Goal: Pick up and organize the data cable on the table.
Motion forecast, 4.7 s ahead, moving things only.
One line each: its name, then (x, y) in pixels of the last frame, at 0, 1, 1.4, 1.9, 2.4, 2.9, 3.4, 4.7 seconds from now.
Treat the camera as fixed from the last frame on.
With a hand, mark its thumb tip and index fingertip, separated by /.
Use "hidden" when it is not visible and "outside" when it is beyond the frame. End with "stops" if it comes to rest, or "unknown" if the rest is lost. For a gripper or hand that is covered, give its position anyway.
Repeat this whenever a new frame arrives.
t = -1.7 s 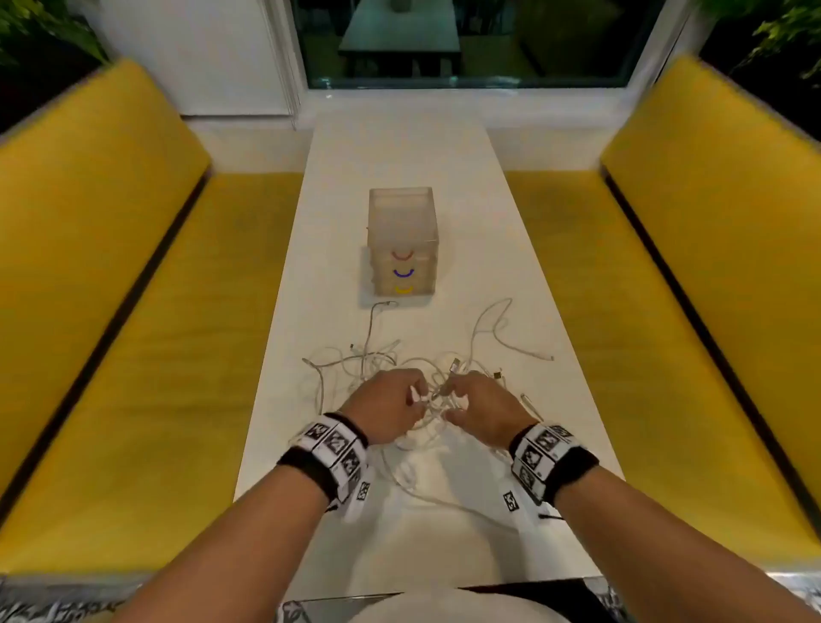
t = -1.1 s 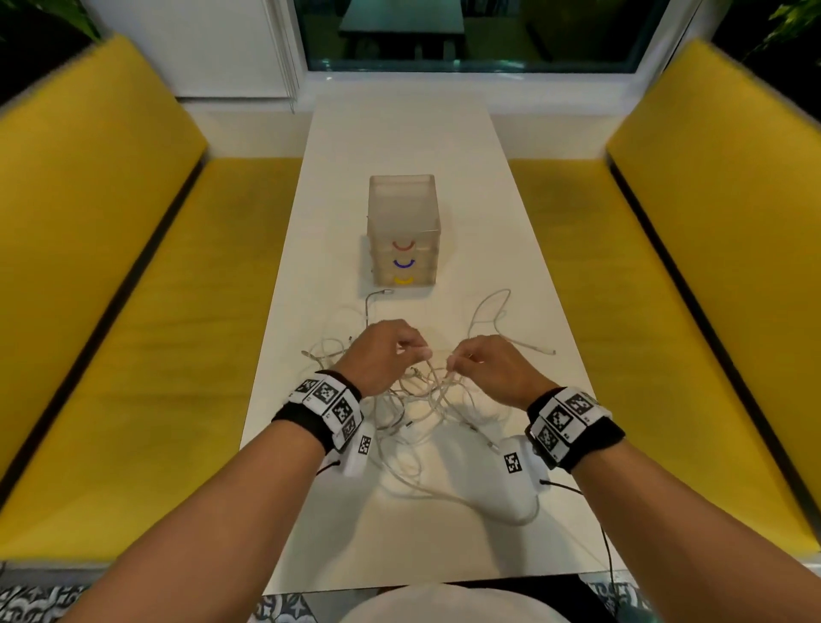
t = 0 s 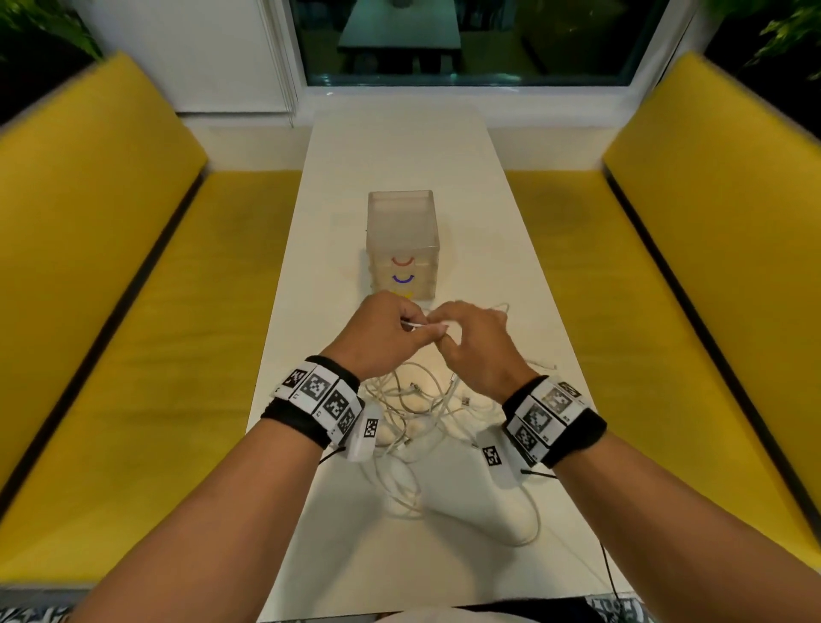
left hand: (442, 324)/(431, 339) (302, 206)/(317, 232) (244, 166)/(264, 165) (303, 235)/(320, 249) (320, 254)/(331, 265) (348, 286)/(350, 299) (402, 298)/(419, 305) (365, 255)/(377, 275)
right hand: (433, 332)/(423, 315) (451, 387)/(460, 413) (494, 405)/(505, 423) (541, 252)/(524, 263) (492, 376)/(484, 367) (497, 468)/(503, 447) (445, 318)/(451, 332) (448, 367)/(462, 390)

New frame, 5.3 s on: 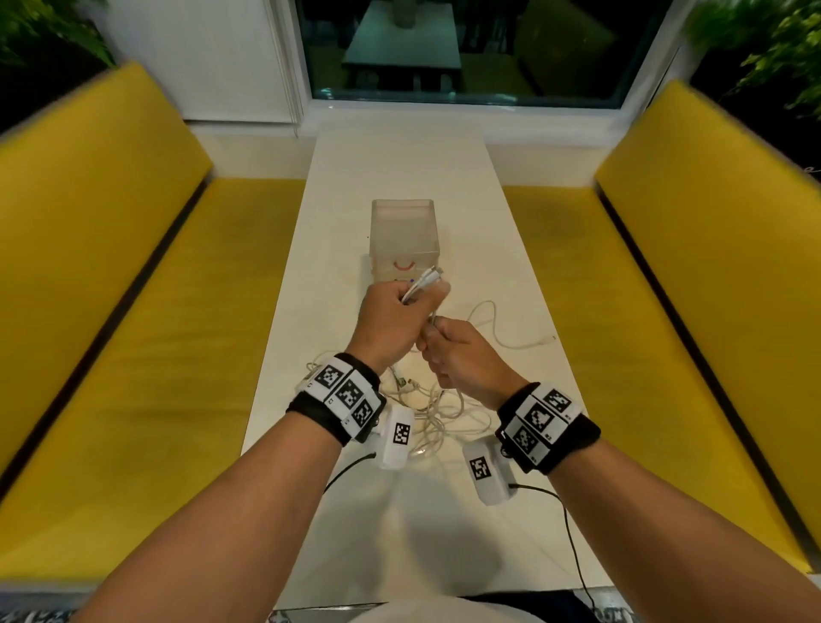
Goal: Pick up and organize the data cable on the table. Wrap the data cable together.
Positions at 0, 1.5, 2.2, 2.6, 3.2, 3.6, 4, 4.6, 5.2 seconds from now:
bunch of white data cables: (427, 401) (423, 387) (428, 387) (428, 388) (426, 387) (427, 387) (422, 378) stops
left hand: (441, 286)/(420, 320) (374, 222)/(388, 244) (425, 265)/(414, 313) (367, 263)/(363, 286) (365, 281)/(359, 300) (372, 278)/(367, 301) (399, 274)/(416, 302) (430, 277)/(446, 298) (423, 240)/(446, 260)
right hand: (427, 334)/(429, 350) (423, 427)/(426, 451) (436, 298)/(424, 327) (484, 324)/(497, 327) (464, 428)/(465, 421) (464, 424)/(465, 422) (445, 314)/(447, 317) (444, 267)/(451, 271) (423, 335)/(416, 354)

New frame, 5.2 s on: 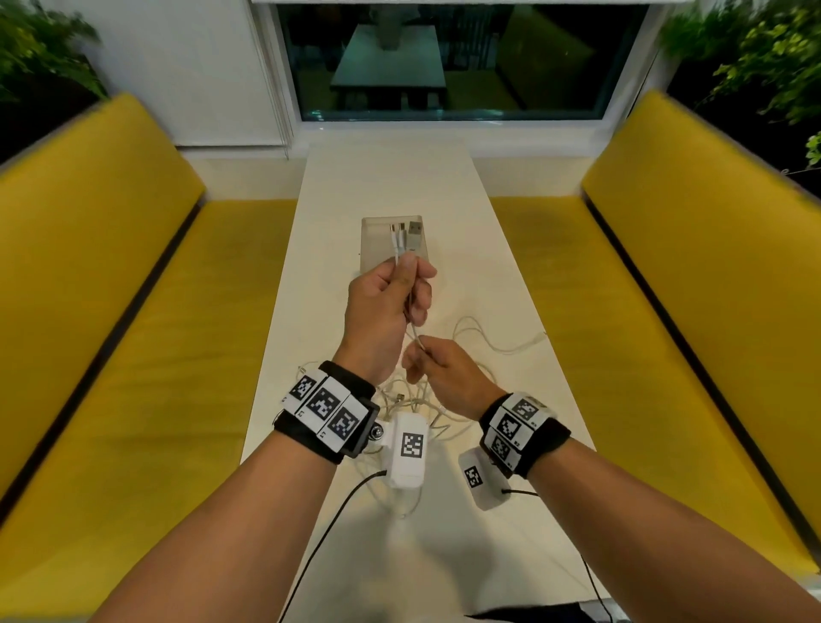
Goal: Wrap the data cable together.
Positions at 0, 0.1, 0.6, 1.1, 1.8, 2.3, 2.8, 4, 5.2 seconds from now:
left hand: (407, 258)/(431, 276) (399, 244)/(424, 262) (336, 172)/(371, 192) (337, 230)/(363, 252) (333, 260)/(353, 289) (334, 266)/(352, 296) (341, 270)/(359, 301) (342, 273)/(360, 302) (349, 269)/(364, 301)
right hand: (414, 349)/(408, 369) (421, 364)/(416, 385) (446, 405)/(438, 424) (515, 350)/(495, 346) (438, 443)/(427, 438) (434, 435)/(437, 434) (435, 440)/(442, 412) (435, 441)/(443, 442) (447, 360)/(451, 380)

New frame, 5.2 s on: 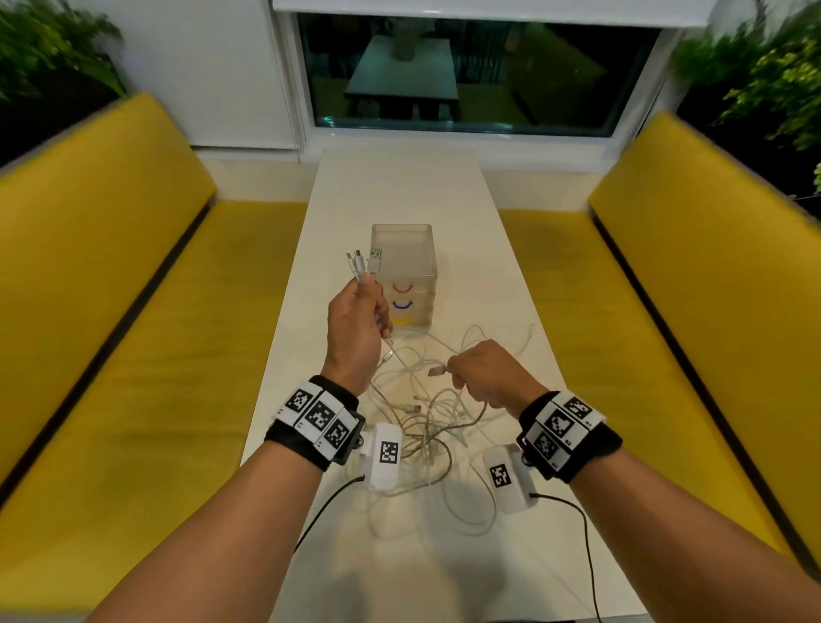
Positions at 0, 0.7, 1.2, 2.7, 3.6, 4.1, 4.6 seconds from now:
bunch of white data cables: (423, 409) (426, 409) (434, 417) (432, 403) (427, 390) (418, 409) (420, 419)
left hand: (363, 274)/(376, 306) (412, 283)/(426, 303) (407, 285)/(424, 310) (392, 242)/(405, 262) (412, 256)/(405, 276) (382, 225)/(373, 247) (369, 235)/(367, 258)
right hand: (455, 368)/(458, 389) (429, 309)/(418, 332) (418, 308)/(412, 341) (429, 401)/(441, 436) (423, 375)/(436, 399) (448, 407)/(456, 424) (479, 304)/(486, 331)

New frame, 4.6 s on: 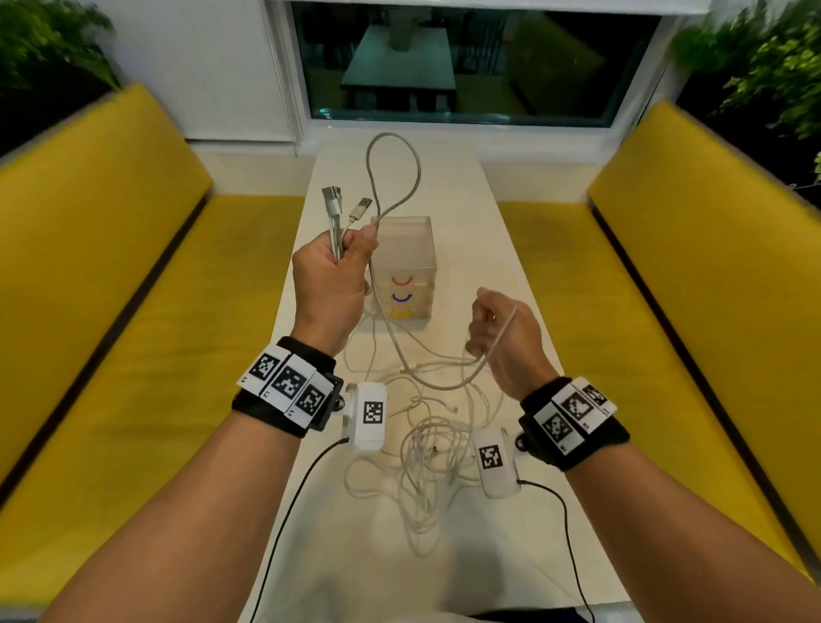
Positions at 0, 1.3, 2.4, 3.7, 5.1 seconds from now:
bunch of white data cables: (421, 411) (420, 405) (413, 412) (404, 410) (408, 395)
left hand: (368, 227)/(365, 251) (349, 282)/(353, 301) (327, 273)/(333, 292) (329, 271)/(337, 286) (355, 271)/(361, 293)
right hand: (479, 296)/(486, 323) (419, 477)/(427, 480) (466, 260)/(456, 271) (418, 393)/(398, 390) (417, 298)/(413, 307)

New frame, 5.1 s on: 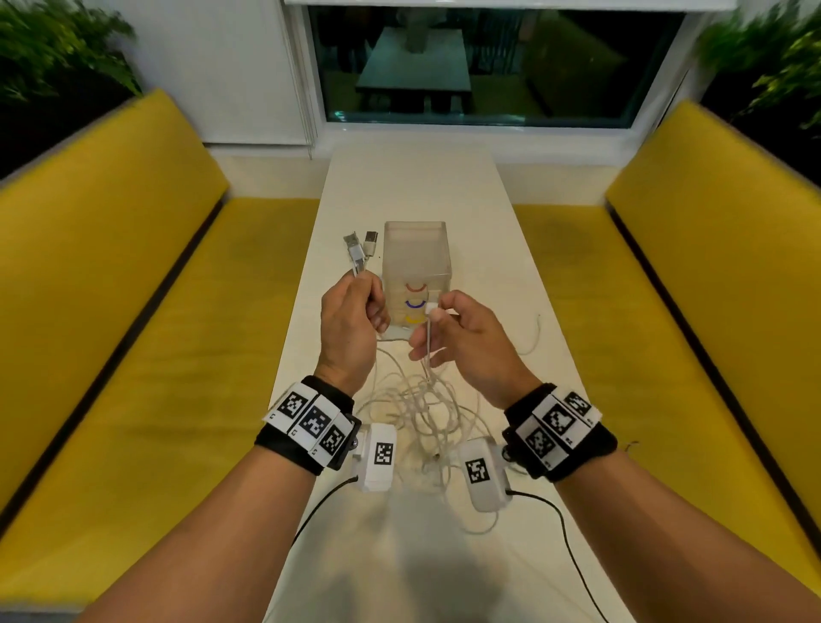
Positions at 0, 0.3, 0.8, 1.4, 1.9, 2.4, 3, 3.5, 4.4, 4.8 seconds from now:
bunch of white data cables: (423, 409) (425, 398) (428, 404) (425, 403) (422, 401) (434, 401) (425, 396) (424, 390) (425, 391) (429, 383)
left hand: (369, 280)/(375, 303) (395, 281)/(414, 301) (416, 284)/(423, 311) (325, 200)/(352, 231) (357, 210)/(378, 249) (425, 275)/(426, 304) (394, 222)/(400, 258) (377, 226)/(384, 260) (425, 290)/(415, 316) (373, 211)/(373, 239)
right hand: (434, 307)/(429, 317) (424, 277)/(416, 287) (425, 297)/(433, 286) (427, 408)/(451, 441) (429, 356)/(446, 365) (436, 298)/(432, 328) (440, 397)/(468, 432) (450, 398)/(440, 411) (426, 367)/(427, 381) (444, 433)/(440, 439)

